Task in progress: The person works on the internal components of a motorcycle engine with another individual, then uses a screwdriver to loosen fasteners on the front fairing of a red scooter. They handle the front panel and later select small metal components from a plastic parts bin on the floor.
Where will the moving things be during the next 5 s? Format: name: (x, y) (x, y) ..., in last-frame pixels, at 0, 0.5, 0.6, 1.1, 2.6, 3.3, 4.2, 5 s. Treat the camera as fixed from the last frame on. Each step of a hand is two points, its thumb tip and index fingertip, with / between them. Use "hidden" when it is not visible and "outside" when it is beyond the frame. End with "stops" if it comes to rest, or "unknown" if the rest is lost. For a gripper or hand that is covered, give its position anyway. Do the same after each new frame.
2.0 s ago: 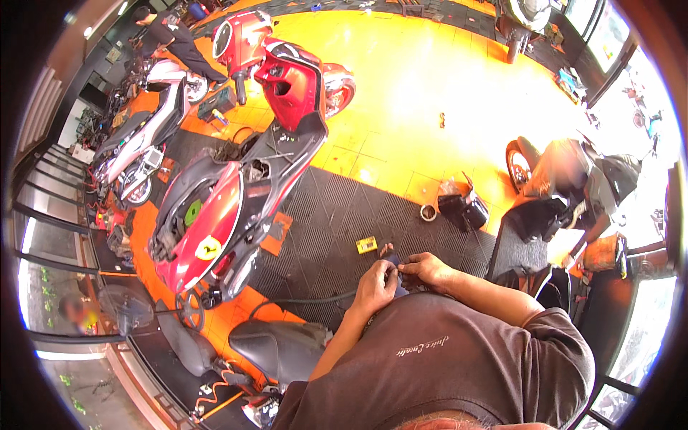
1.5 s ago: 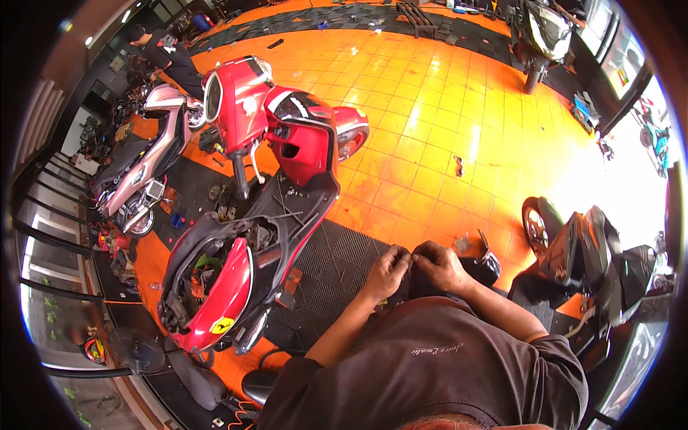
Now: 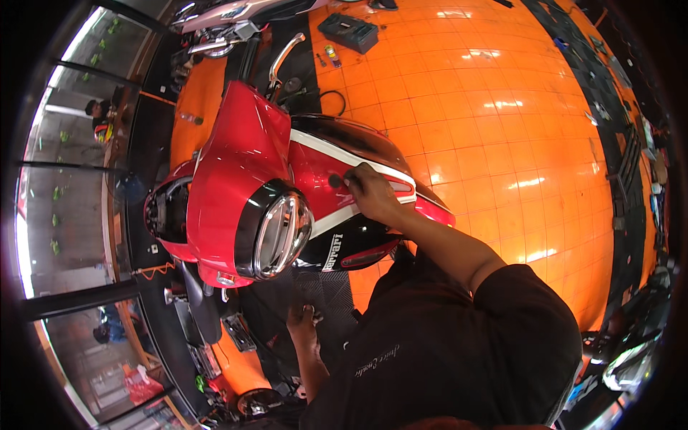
small screwdriver: (346, 178) (343, 183) (342, 184) (343, 184) (365, 228) (353, 169) stops
left hand: (311, 306)/(305, 296) (353, 285)/(348, 275) (349, 286)/(344, 277) (360, 291)/(355, 283) (365, 236)/(344, 211) (369, 283)/(365, 275) (380, 285)/(376, 279) (386, 282)/(381, 277)
right hand: (349, 181)/(350, 178) (346, 188)/(346, 183) (346, 189)/(346, 183) (347, 188)/(345, 182) (380, 240)/(367, 230) (355, 171)/(348, 159) (355, 169)/(345, 156) (353, 172)/(340, 161)

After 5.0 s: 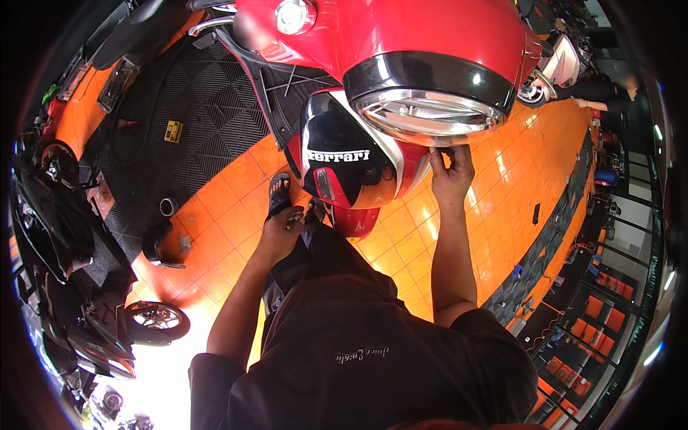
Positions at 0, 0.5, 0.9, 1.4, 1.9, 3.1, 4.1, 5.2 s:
small screwdriver: (442, 154) (444, 154) (441, 158) (433, 135) (434, 143) (439, 143) (446, 153) (407, 184)
left hand: (302, 222)/(300, 211) (315, 215)/(314, 203) (345, 214)/(348, 199) (412, 164)/(420, 140) (387, 157)/(394, 131) (258, 270)/(251, 263) (249, 261)/(247, 260) (246, 259)/(244, 257)
right hand: (432, 148)/(445, 134) (433, 149)/(441, 137) (433, 150)/(436, 141) (428, 150)/(435, 138) (429, 148)/(435, 139) (426, 143)/(438, 132) (431, 152)/(442, 136) (398, 185)/(402, 164)

